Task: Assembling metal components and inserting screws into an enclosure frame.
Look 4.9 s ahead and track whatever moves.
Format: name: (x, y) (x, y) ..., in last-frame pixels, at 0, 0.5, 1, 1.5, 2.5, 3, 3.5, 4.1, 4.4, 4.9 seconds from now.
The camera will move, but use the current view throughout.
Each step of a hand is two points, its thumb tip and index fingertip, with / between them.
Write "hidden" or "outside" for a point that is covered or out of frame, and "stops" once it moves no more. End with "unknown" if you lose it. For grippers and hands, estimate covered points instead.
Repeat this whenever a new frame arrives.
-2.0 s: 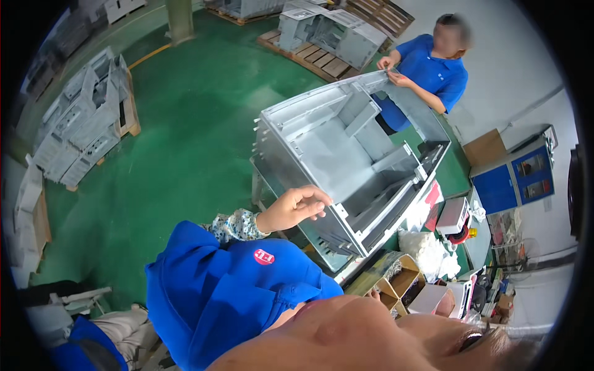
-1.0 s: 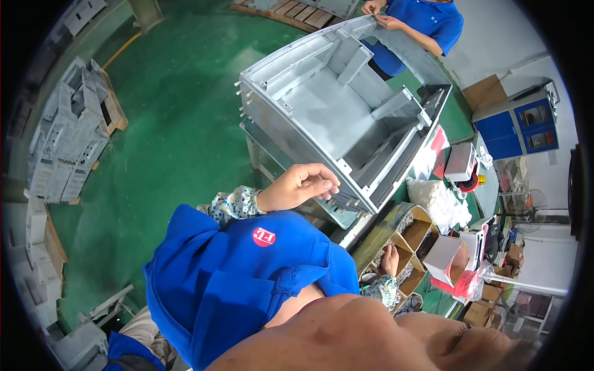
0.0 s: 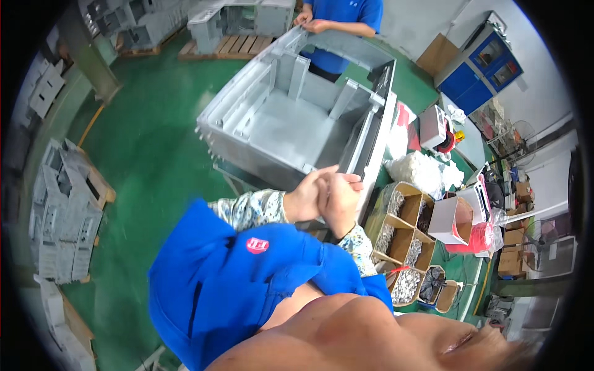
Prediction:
handful of small metal screws: hidden hidden hidden hidden hidden hidden (324, 157) (334, 148) (336, 149) (335, 158)
small silver screw: hidden hidden hidden hidden hidden (335, 168) (380, 166) (374, 158) (372, 153) (388, 181)
left hand: (335, 167)/(358, 180) (315, 167)/(333, 173) (317, 167)/(331, 172) (322, 164)/(336, 166) (290, 149)/(293, 162) (336, 157)/(331, 170) (329, 144)/(337, 148) (340, 134)/(349, 138) (343, 138)/(350, 140) (348, 139)/(346, 151)
right hand: (323, 181)/(328, 180) (309, 178)/(315, 172) (313, 172)/(318, 165) (297, 159)/(302, 150) (291, 159)/(297, 155) (344, 169)/(343, 167) (382, 169)/(383, 165) (375, 160)/(377, 158) (373, 156)/(374, 154) (391, 191)/(392, 188)

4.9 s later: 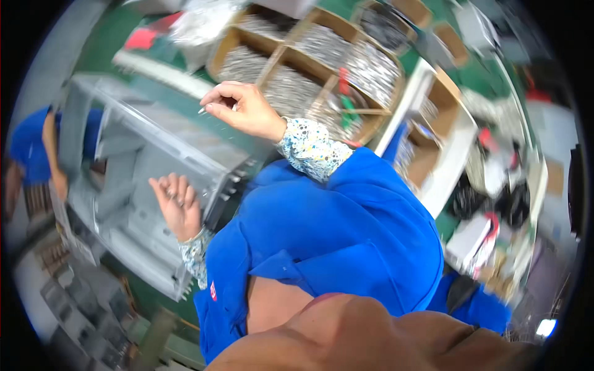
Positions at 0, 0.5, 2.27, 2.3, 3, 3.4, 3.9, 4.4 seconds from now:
handful of small metal screws: (176, 198) (184, 196) (164, 170) (164, 169) (160, 174) (157, 173) (156, 171) (160, 175)
left hand: (152, 179)/(165, 185) (161, 172)/(175, 182) (141, 156)/(160, 155) (142, 155)/(162, 156) (139, 160)/(160, 165) (143, 161)/(147, 153) (140, 162)/(144, 152) (138, 159)/(148, 155)
right hand: (217, 105)/(214, 100) (385, 99)/(404, 81) (162, 129)/(158, 124) (159, 139)/(153, 133) (150, 154)/(146, 151) (139, 93)/(138, 91) (137, 95)/(135, 95) (128, 102)/(132, 100)

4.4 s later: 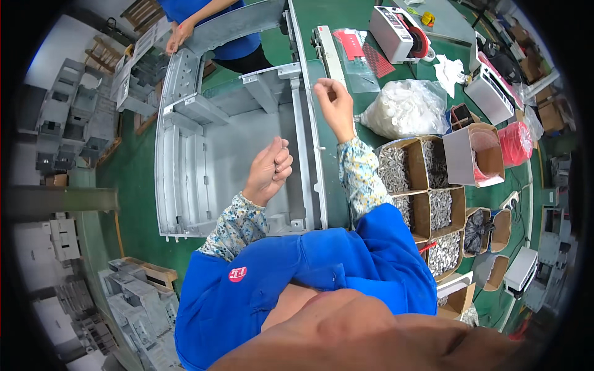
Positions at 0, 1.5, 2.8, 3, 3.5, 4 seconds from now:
handful of small metal screws: (276, 168) (284, 166) (220, 198) (210, 203) (196, 157) (195, 159)
left hand: (274, 137)/(285, 144) (287, 139)/(296, 148) (259, 227)/(271, 239) (204, 182)/(215, 189) (193, 148)/(198, 145) (190, 145)/(199, 147)
right hand: (312, 90)/(314, 90) (341, 204)/(340, 199) (268, 236)/(263, 226) (253, 187)/(247, 181) (298, 64)/(299, 61) (299, 67)/(302, 64)

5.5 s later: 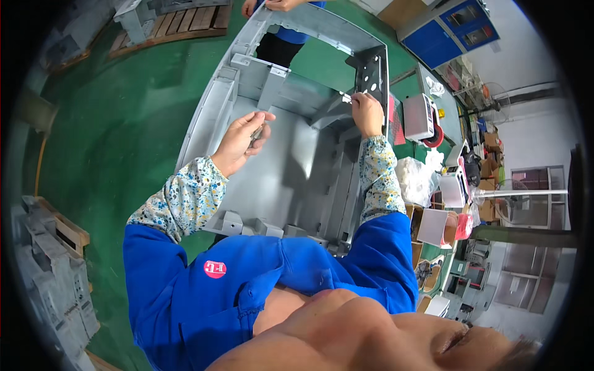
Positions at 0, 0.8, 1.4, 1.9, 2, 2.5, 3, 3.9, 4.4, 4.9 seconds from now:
handful of small metal screws: (255, 135) (254, 125) (241, 118) (238, 115) (238, 115) (235, 112) (241, 121) (250, 137) (275, 186) (279, 205)
small silver screw: hidden hidden hidden hidden hidden hidden hidden hidden (301, 170) (331, 236)
left hand: (260, 116)/(272, 120) (252, 102)/(266, 97) (241, 98)/(248, 102) (230, 88)/(238, 111) (229, 91)/(238, 106) (234, 95)/(242, 96) (236, 86)/(241, 103) (261, 119)/(265, 121) (294, 168)/(302, 172) (327, 232)/(330, 239)
right hand: (353, 100)/(353, 99) (264, 108)/(264, 107) (282, 70)/(284, 68) (240, 92)/(241, 89) (248, 71)/(246, 69) (251, 62)/(252, 61) (243, 82)/(243, 76) (363, 213)/(366, 207) (357, 245)/(358, 243) (352, 245)/(354, 243)

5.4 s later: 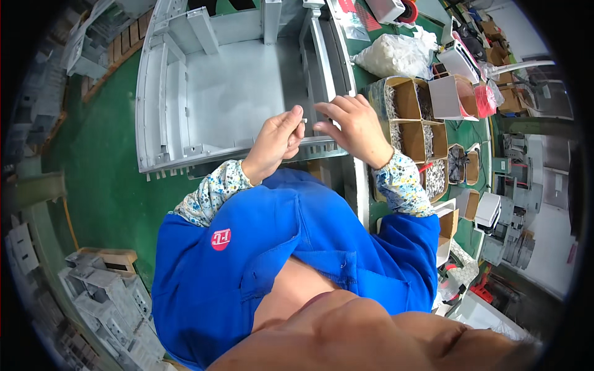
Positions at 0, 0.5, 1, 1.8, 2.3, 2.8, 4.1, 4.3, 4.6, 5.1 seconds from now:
handful of small metal screws: (239, 125) (252, 141) (221, 159) (179, 186) hidden hidden (165, 200) (184, 198) (216, 194) (272, 188)
small silver screw: (304, 121) (295, 131) hidden hidden hidden hidden hidden hidden hidden hidden
left hand: (296, 108)/(301, 133) (257, 117)/(269, 119) (257, 119)/(269, 123) (172, 166)/(184, 160) (169, 164)/(178, 158) (158, 175)/(168, 160) (157, 183)/(164, 180) (169, 176)/(177, 172) (236, 167)/(244, 164) (280, 172)/(289, 170)
right hand: (321, 125)/(324, 117) (304, 128)/(301, 120) (293, 132)/(301, 126) (204, 143)/(201, 141) (204, 144)/(206, 138) (167, 176)/(164, 170) (166, 176)/(169, 167) (183, 195)/(188, 186) (248, 181)/(251, 177) (345, 147)/(347, 150)

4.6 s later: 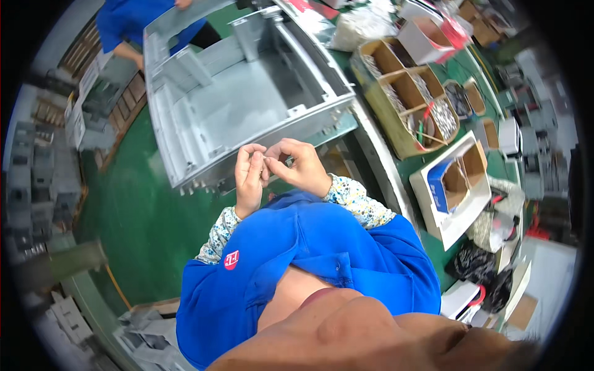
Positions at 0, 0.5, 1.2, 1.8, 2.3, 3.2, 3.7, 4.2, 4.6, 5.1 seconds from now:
handful of small metal screws: (247, 189) (296, 168) (297, 165) (297, 163) (277, 170) (244, 183) (238, 187) (226, 197) (217, 204) (207, 211)
left hand: (257, 152)/(263, 149) (299, 150)/(306, 147) unknown
right hand: (271, 160)/(272, 156) (345, 111)/(348, 112) (341, 109)/(345, 111) (339, 105)/(342, 112) (313, 156)/(314, 150) (294, 129)/(297, 128) (297, 128)/(298, 129) (284, 148)/(286, 147) (226, 213)/(226, 208) (245, 154)/(251, 155)

